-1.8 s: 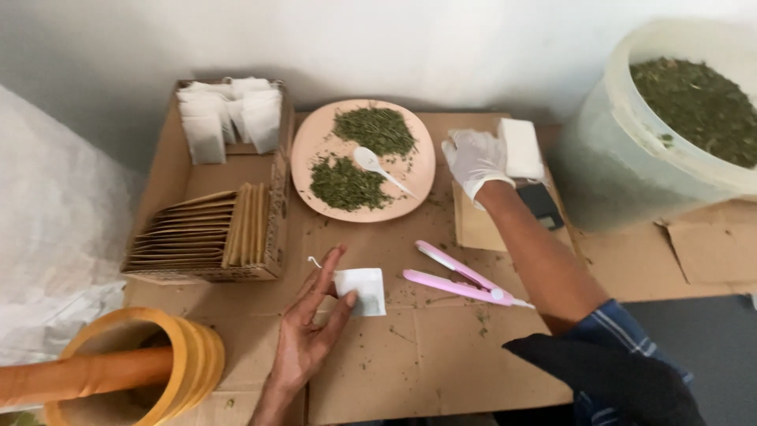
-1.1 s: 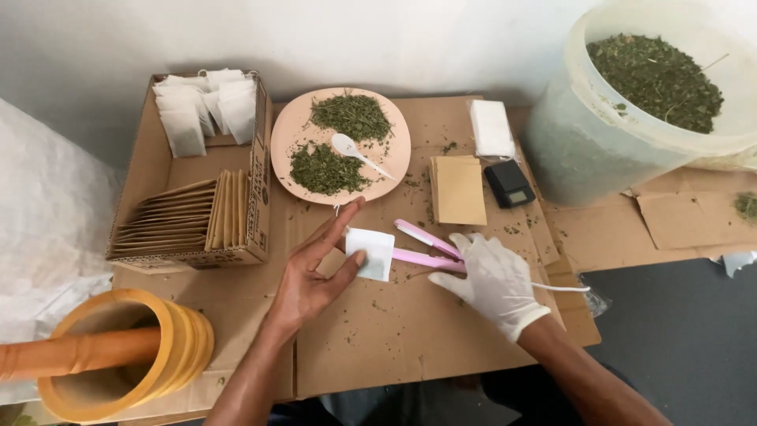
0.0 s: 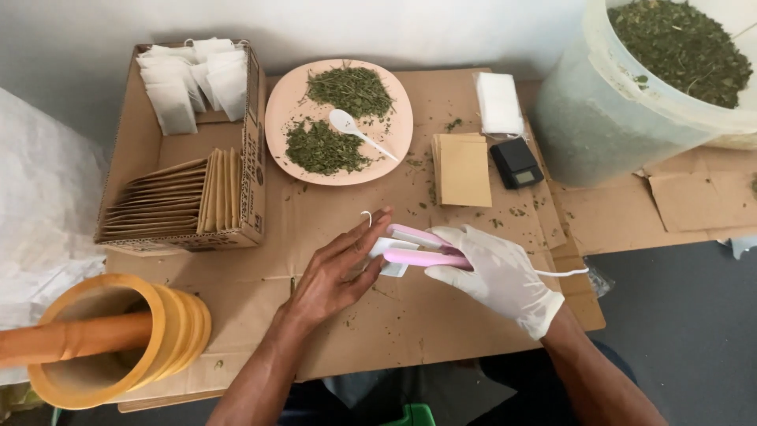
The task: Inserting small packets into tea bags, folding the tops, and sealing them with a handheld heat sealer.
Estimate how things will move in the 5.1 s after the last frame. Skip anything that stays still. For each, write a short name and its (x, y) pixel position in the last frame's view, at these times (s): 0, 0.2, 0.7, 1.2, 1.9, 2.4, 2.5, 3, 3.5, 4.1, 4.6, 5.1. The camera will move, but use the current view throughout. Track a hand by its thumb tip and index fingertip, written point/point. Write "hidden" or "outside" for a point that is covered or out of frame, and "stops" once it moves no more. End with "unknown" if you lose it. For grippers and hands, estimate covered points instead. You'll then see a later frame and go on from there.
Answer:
right hand: (430, 273)/(434, 232) (421, 272)/(427, 235) (422, 267)/(425, 236) stops

